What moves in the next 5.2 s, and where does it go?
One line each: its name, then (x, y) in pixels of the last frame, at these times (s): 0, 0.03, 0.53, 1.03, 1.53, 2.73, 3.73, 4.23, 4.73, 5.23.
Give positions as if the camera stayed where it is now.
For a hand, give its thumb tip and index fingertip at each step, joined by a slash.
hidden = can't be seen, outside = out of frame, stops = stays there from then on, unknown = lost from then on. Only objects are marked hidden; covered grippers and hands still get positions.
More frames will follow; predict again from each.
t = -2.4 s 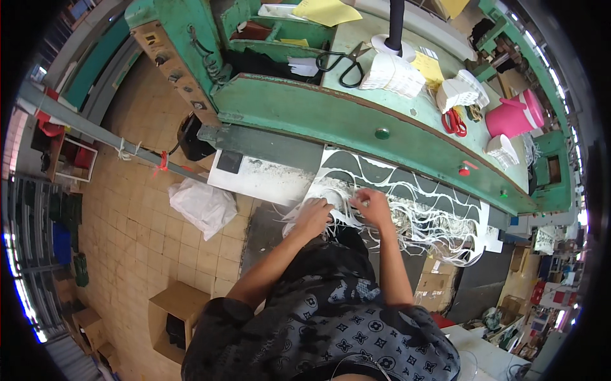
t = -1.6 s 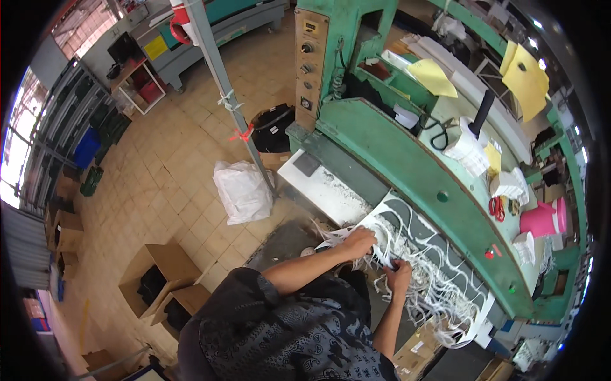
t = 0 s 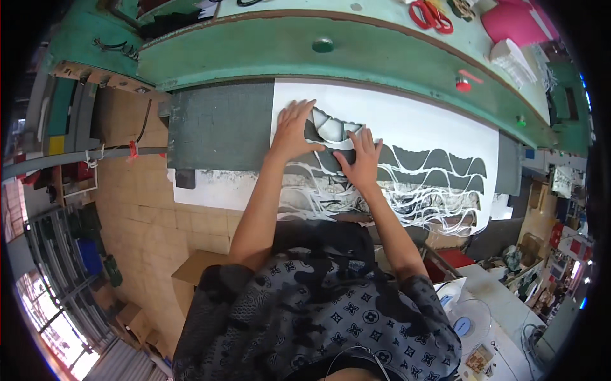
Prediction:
green metal cutting die: (334, 130) (334, 130) (344, 133) (341, 135) (342, 135) hidden (345, 151) (331, 129) (353, 160) (375, 206)
left hand: (324, 139)/(314, 103) (324, 140)/(315, 104) (335, 150)/(316, 118) (333, 150)/(314, 119) (335, 150)/(315, 119) (323, 140)/(291, 100) (306, 111)/(291, 71) (310, 139)/(315, 119) (357, 195)/(352, 161) (366, 244)/(364, 198)

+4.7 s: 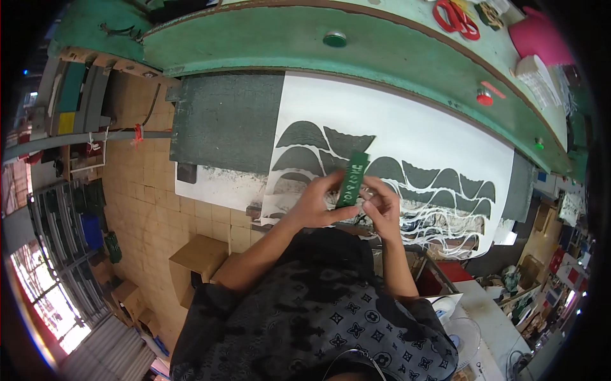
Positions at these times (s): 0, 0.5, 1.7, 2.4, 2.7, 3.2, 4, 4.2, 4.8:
green metal cutting die: (352, 181) (368, 237) (392, 142) (392, 146) (392, 143) (393, 148) hidden hidden hidden
dark gray sliding cutting board: (358, 146) (358, 146) (358, 146) (358, 146) (358, 146) (358, 146) (358, 146) (358, 146) (375, 143)
stack of white cut pieces: hidden (352, 228) (264, 135) stops
left hand: (355, 213)/(354, 175) (355, 268)/(361, 218) (374, 164)/(366, 130) (371, 156)/(364, 142) (375, 156)/(368, 143) (371, 154)/(361, 136) (349, 212)/(343, 203) (346, 224)/(343, 213) (353, 220)/(342, 210)
right hand: (360, 207)/(367, 175) (338, 242)/(334, 213) (398, 165)/(389, 165) (402, 163)/(409, 148) (405, 160)/(413, 145) (406, 172)/(419, 155) (384, 237)/(396, 222) (384, 234)/(398, 220) (384, 229)/(398, 219)

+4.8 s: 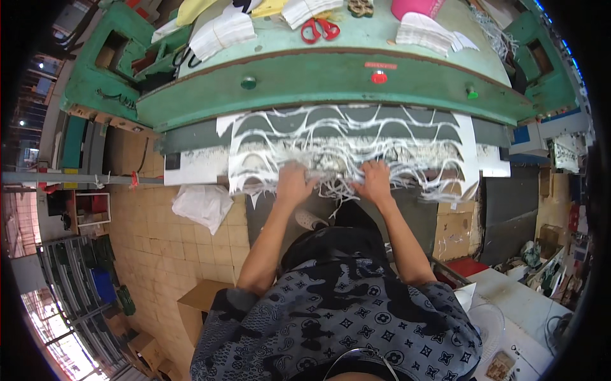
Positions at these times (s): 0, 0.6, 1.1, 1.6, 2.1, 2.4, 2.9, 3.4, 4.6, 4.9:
green metal cutting die: hidden (320, 107) (362, 97) (359, 110) (361, 112) (360, 110) (364, 100) hidden (360, 113) (386, 130)
large white sheet with cutouts: (351, 138) (351, 138) (351, 138) (351, 138) (351, 138) (351, 138) (351, 134) (358, 150) stops
dark gray sliding cutting board: (332, 129) (334, 145) (334, 145) (334, 145) (334, 145) (334, 145) (338, 133) (341, 161) stops
left hand: (317, 179)/(305, 173) (297, 119)/(298, 103) (300, 118)/(297, 105) (355, 124)/(335, 98) (356, 126)/(337, 101) (356, 124)/(334, 100) (348, 186)/(340, 174) (350, 180)/(340, 169) (335, 112)/(331, 95) (359, 138)/(349, 114)
right hand: (352, 184)/(361, 170) (332, 120)/(324, 102) (366, 106)/(377, 98) (362, 126)/(373, 114) (363, 129)/(374, 116) (364, 130)/(377, 113) (453, 88)/(459, 105) (402, 183)/(407, 166) (370, 127)/(363, 102) (379, 149)/(385, 128)

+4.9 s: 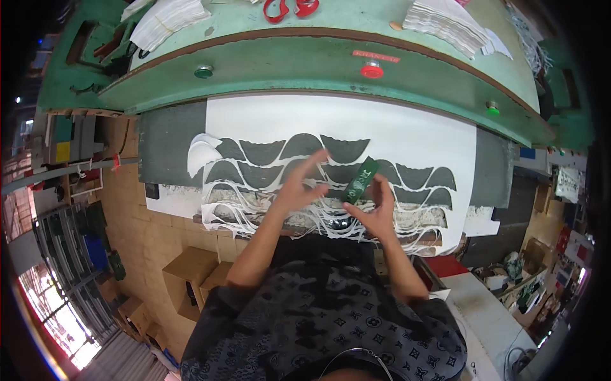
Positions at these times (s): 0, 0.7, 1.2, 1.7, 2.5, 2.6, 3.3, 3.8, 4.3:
green metal cutting die: (360, 182) (318, 265) (307, 295) (384, 188) (382, 151) (380, 154) (380, 154) (387, 152) hidden
dark gray sliding cutting board: (325, 157) (325, 157) (325, 157) (325, 157) (325, 157) (325, 157) (325, 157) (341, 163) (346, 160)
stack of white cut pieces: hidden (304, 264) (287, 287) (241, 152) (237, 165) stops
left hand: (327, 184)/(322, 149) (307, 297)/(314, 240) (282, 303)/(303, 276) (259, 158)/(241, 135) (361, 165)/(354, 154) (364, 165)/(356, 152) (367, 165)/(358, 151) (378, 232)/(377, 217) (378, 240)/(379, 230)
right hand: (346, 205)/(360, 177) (296, 266)/(303, 239) (298, 287)/(297, 272) (384, 191)/(390, 183) (395, 167)/(404, 150) (394, 169)/(402, 155) (394, 168)/(401, 152) (433, 166)/(437, 160) (424, 220)/(428, 210)

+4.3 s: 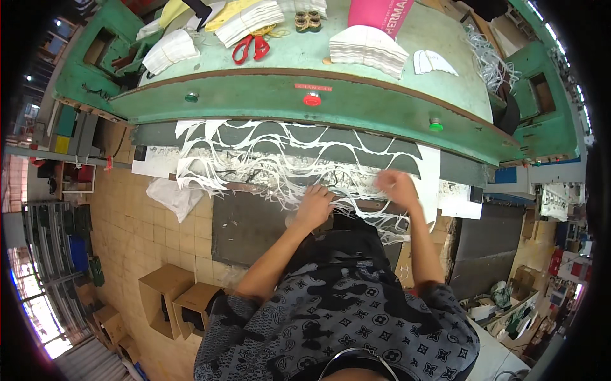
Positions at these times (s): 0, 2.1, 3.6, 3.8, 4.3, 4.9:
green metal cutting die: hidden (365, 124) (364, 138) (365, 139) (365, 133) hidden
left hand: (334, 208)/(334, 196) (318, 144)/(310, 131) (358, 150)/(344, 122) (359, 150)/(344, 122) (353, 161)/(343, 139) (337, 213)/(334, 202)
right hand: (378, 182)/(381, 175) (376, 132)/(357, 130) (363, 154)/(375, 144) (364, 154)/(375, 144) (370, 146)/(383, 136) (380, 159)/(383, 158)

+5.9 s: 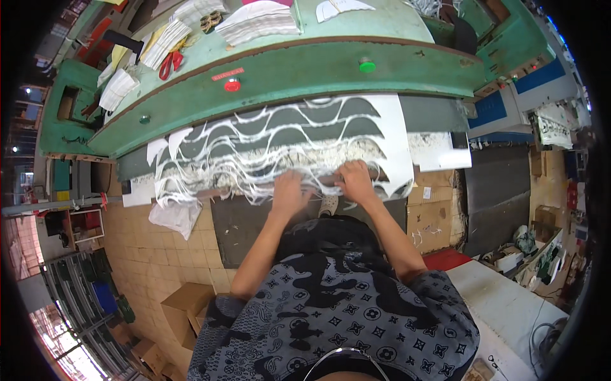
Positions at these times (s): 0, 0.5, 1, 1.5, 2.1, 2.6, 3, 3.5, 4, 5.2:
green metal cutting die: hidden (308, 107) (317, 137) (311, 171) (276, 194) (349, 106) (342, 106) (342, 107) (343, 107) hidden
large white sheet with cutouts: (282, 135) (277, 150) stops
dark gray sliding cutting board: (289, 124) (287, 147) stops
stack of white cut pieces: hidden hidden hidden (299, 203) (257, 186) (204, 142) (200, 150) stops
left hand: (313, 191)/(302, 178) (292, 119)/(286, 100) (316, 170)/(318, 140) (315, 206)/(311, 174) (223, 185)/(228, 170) (216, 145)/(203, 132) (313, 123)/(307, 111) (328, 121)/(323, 112) (330, 118)/(324, 109) (348, 69)/(328, 37)
right hand: (337, 185)/(337, 175) (318, 125)/(310, 101) (328, 156)/(324, 138) (302, 197)/(292, 170) (289, 200)/(271, 184) (350, 109)/(368, 105) (355, 117)/(361, 102) (353, 118)/(360, 102) (350, 117)/(359, 101) (347, 192)/(346, 177)

